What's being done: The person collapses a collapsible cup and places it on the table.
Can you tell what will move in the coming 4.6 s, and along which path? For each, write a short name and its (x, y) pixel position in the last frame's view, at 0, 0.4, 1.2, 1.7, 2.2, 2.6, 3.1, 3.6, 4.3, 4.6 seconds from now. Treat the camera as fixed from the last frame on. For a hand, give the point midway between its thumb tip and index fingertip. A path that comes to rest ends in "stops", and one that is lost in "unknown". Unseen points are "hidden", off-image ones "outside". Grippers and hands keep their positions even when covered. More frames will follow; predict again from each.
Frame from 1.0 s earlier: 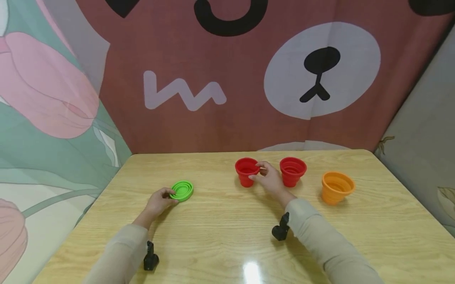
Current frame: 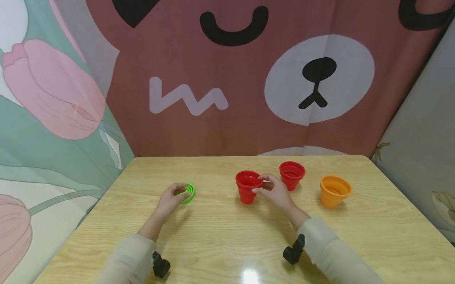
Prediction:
red collapsible cup: (247, 186) (243, 193) (243, 204) (242, 210) (244, 216) (244, 216) (243, 225) (244, 222) (243, 214) (243, 214)
left hand: (190, 189) (209, 190) (228, 194) (233, 199) (236, 206) (236, 207) (237, 215) (236, 215) (238, 211) (237, 209)
right hand: (257, 183) (254, 189) (255, 196) (255, 197) (255, 200) (254, 207) (255, 215) (256, 215) (255, 211) (254, 210)

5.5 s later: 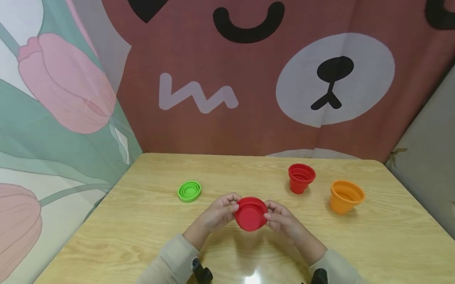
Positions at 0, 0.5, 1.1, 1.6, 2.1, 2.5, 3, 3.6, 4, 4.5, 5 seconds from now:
red collapsible cup: (251, 215) (248, 211) (249, 213) (251, 205) stops
left hand: (243, 206) (239, 202) (242, 205) (248, 197) (242, 194) (243, 195) (242, 198) (244, 199) (244, 198) (245, 196) (250, 196)
right hand: (265, 214) (261, 214) (258, 211) (264, 205) (263, 204) (259, 203) (259, 203) (261, 204) (265, 202) (264, 199) (264, 196)

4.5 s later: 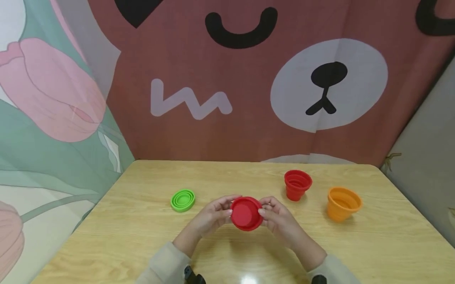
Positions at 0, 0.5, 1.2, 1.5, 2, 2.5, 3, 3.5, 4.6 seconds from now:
left hand: (240, 205) (245, 205) (246, 213) (244, 213) (238, 208) (240, 208) (239, 210) (240, 201) (236, 205)

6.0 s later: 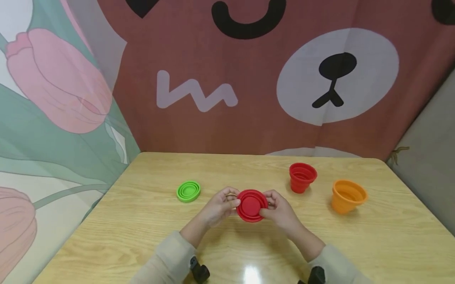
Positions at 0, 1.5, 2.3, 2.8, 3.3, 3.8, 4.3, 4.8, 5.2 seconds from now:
red collapsible cup: (252, 206) (248, 204) (246, 205) (242, 200) (242, 196) (235, 193) (228, 193) (222, 191) (222, 192)
left hand: (242, 199) (241, 199) (239, 200) (234, 195) (232, 191) (226, 190) (220, 189) (216, 188) (215, 189)
right hand: (261, 205) (261, 203) (257, 206) (252, 202) (260, 196) (273, 193) (294, 189) (309, 186) (313, 181)

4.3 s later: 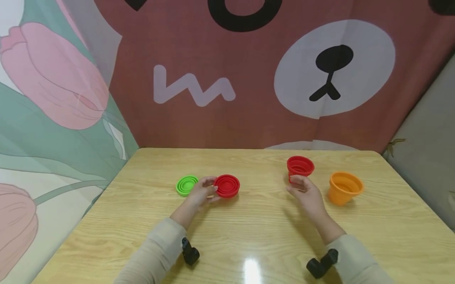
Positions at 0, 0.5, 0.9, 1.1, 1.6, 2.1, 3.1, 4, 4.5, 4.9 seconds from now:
red collapsible cup: (300, 169) (300, 169) (300, 169) (300, 169) (300, 169) (300, 170) (285, 181) (260, 198) (256, 206) (257, 209)
left hand: (219, 183) (214, 182) (214, 183) (214, 183) (216, 182) (215, 183) (222, 179) (241, 185) (244, 191) (248, 195)
right hand: (291, 182) (306, 179) (310, 174) (311, 172) (308, 169) (307, 166) (294, 176) (270, 188) (266, 192) (266, 195)

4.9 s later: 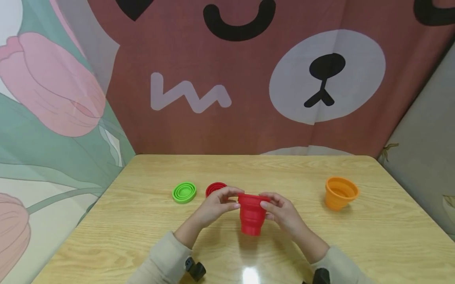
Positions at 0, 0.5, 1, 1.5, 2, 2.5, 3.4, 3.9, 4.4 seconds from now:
red collapsible cup: (252, 214) (250, 213) (248, 215) (247, 215) (247, 214) (248, 207) (248, 208) (244, 199) (247, 199)
left hand: (244, 200) (241, 202) (240, 202) (240, 204) (238, 205) (238, 204) (241, 197) (235, 190) (237, 191)

